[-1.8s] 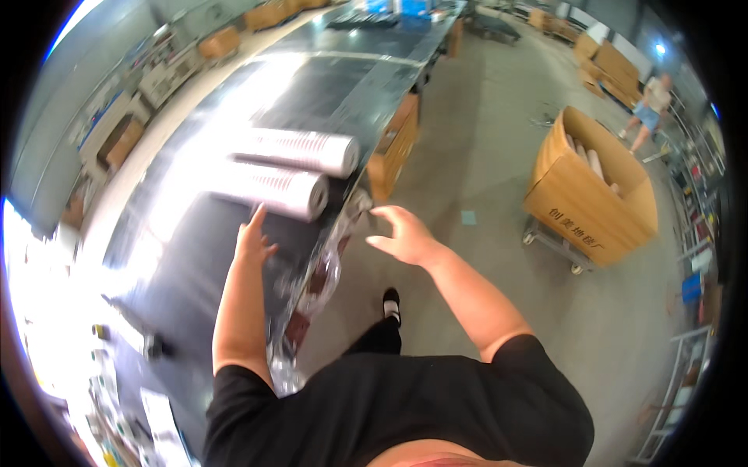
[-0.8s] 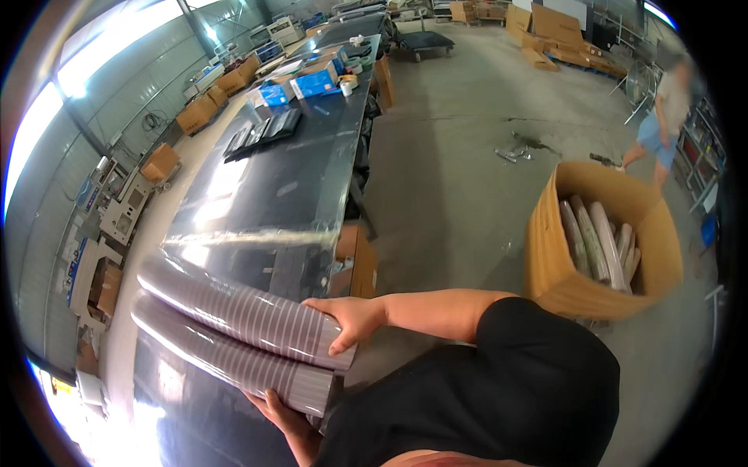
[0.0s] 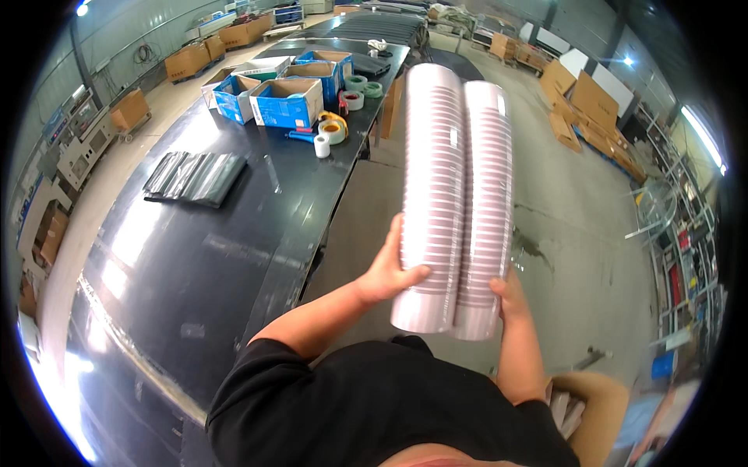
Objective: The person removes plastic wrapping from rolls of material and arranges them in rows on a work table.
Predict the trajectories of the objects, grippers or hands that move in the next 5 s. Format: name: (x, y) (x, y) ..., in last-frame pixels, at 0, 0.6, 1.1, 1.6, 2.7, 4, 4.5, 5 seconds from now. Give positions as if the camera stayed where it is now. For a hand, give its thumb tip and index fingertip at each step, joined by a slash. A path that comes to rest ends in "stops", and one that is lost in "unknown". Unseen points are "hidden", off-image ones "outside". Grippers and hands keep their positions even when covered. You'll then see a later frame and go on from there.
pink striped mat roll in clear wrap: (430, 198) (432, 88) (382, 54) (349, 58) hidden hidden hidden hidden
pink striped mat roll in clear wrap: (485, 208) (455, 98) (401, 55) (354, 52) (380, 38) hidden hidden hidden
pink mat roll with wavy pattern: hidden hidden hidden hidden hidden (543, 432) (527, 447) (533, 465)
clear plastic wrapping with label: hidden hidden hidden hidden hidden (543, 432) (527, 447) (533, 464)
left hand: (430, 271)/(403, 213) (441, 113)/(418, 101) (398, 66)/(378, 66) (381, 75)/(369, 69) (392, 103)/(374, 116) (551, 405)/(561, 407) (518, 436)/(531, 440) (528, 448)/(541, 452)
right hand: (491, 282)/(487, 245) (472, 117)/(462, 117) (415, 60)/(410, 62) (369, 51)/(362, 55) (365, 45)/(354, 34) (407, 392)/(386, 401) (409, 426)/(388, 423) (438, 452)/(418, 459)

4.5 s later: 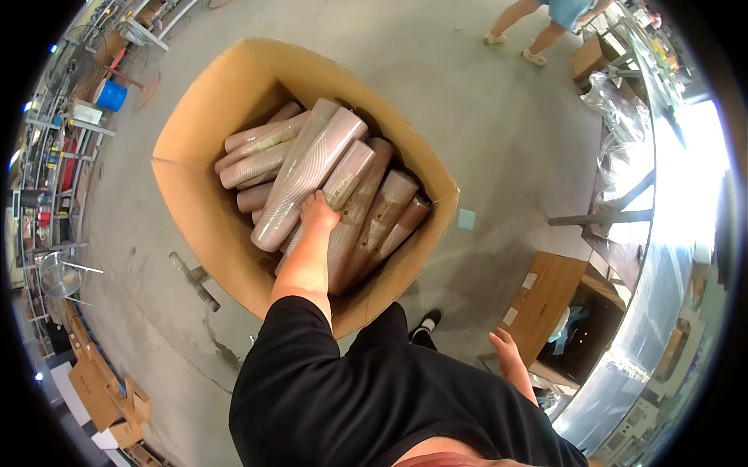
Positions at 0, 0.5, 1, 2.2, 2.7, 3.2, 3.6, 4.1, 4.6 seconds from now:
pink mat roll with wavy pattern: (335, 193) (354, 180) (670, 227) (712, 213) hidden hidden hidden hidden (714, 177)
clear plastic wrapping with label: (335, 193) (353, 183) (669, 226) (710, 211) hidden hidden hidden hidden (713, 176)
left hand: (339, 214)/(318, 190) (348, 211)/(327, 187) (608, 222)/(640, 176) unknown
right hand: (490, 335)/(497, 328) (484, 303)/(497, 288) (679, 277)/(715, 274) unknown

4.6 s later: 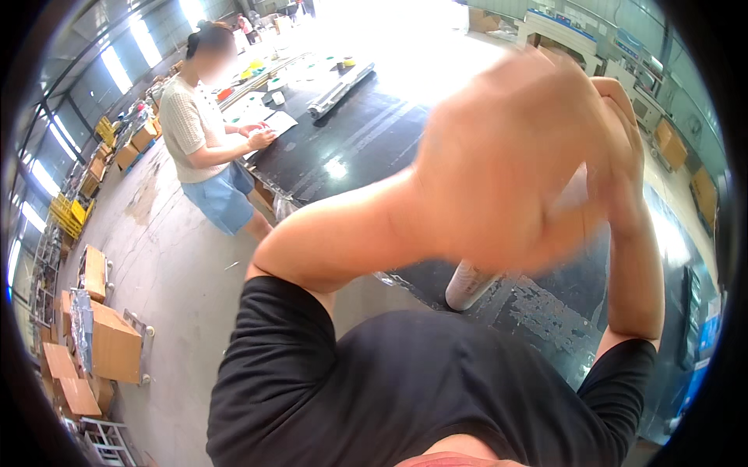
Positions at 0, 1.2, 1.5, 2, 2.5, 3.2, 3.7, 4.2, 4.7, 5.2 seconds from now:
pink mat roll with wavy pattern: (482, 276) (474, 210) (467, 203) (433, 205) (437, 177) (412, 172) (399, 178) (383, 182) (382, 179) (395, 193)
clear plastic wrapping with label: (477, 278) (468, 228) (454, 224) (439, 232) (457, 205) (435, 202) (420, 240) (424, 241) (413, 238) (427, 269)
left hand: (594, 197)/(600, 164) (434, 127)/(488, 114) (480, 105)/(467, 87) (438, 104)/(429, 91) (419, 62)/(452, 56) (385, 80)/(381, 69) (346, 71)/(357, 60) (339, 82)/(342, 70) (340, 86)/(348, 73) (346, 103)/(361, 94)
right hand: (574, 118)/(581, 123) (543, 206)/(544, 202) (472, 244)/(472, 238) (479, 237)/(475, 233) (493, 175)/(457, 166) (467, 208)/(469, 204) (464, 269)/(466, 266) (462, 258)/(457, 259) (408, 198)/(409, 201) (428, 224)/(428, 236)

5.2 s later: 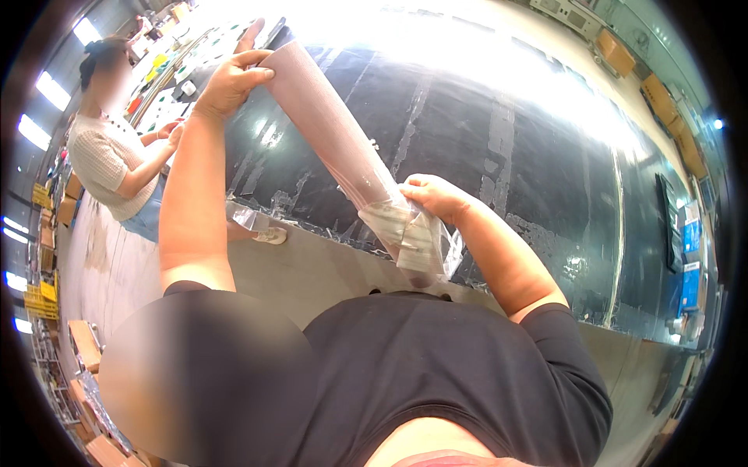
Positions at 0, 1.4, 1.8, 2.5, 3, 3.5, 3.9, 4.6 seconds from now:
pink mat roll with wavy pattern: (348, 158) (381, 157) (346, 144) (402, 189) (428, 175) (417, 167) stops
clear plastic wrapping with label: (409, 236) (423, 255) (417, 252) (493, 319) (479, 317) (541, 364) hidden hidden
left hand: (265, 73)/(281, 56) (331, 104)/(377, 26) (277, 41)/(271, 34) (355, 92)/(345, 83) (512, 230)/(520, 223) (520, 258)/(537, 253) (515, 333)/(526, 326) (483, 288)/(494, 268)
right hand: (398, 186)/(399, 198) (423, 203)/(420, 210) (441, 226)/(449, 223) (531, 357)/(535, 355) (503, 375)/(507, 373) (510, 377)/(507, 378) (551, 294)/(554, 292) (512, 364)/(513, 366)

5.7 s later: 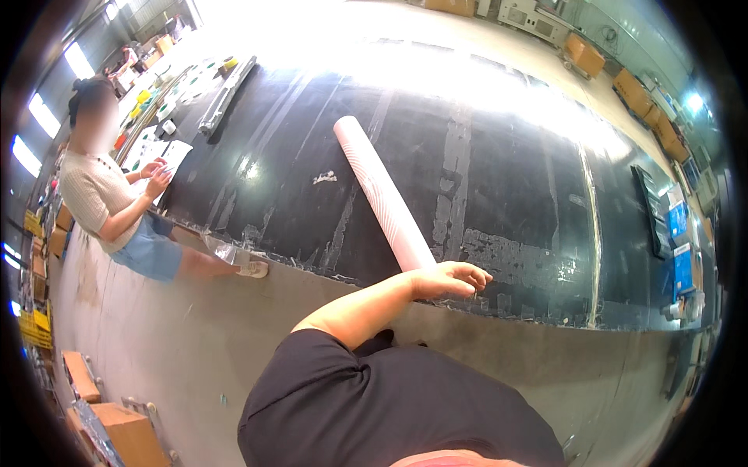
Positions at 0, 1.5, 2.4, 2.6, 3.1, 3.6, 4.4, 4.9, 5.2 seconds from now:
pink mat roll with wavy pattern: (383, 196) (383, 196) (383, 196) (387, 189) (353, 181) (250, 159) (211, 137) stops
left hand: (469, 293)/(483, 285) (372, 68)/(377, 69) (331, 154)/(333, 165) (354, 182)/(359, 200) (325, 160)/(327, 170) (242, 160)/(249, 165) (224, 193)/(210, 171) stops
right hand: (492, 392)/(494, 385) (402, 139)/(408, 134) (422, 139)/(418, 148) (431, 181)/(424, 204) (387, 174)/(368, 193) (332, 165)/(334, 181) (354, 199)/(362, 187) stops

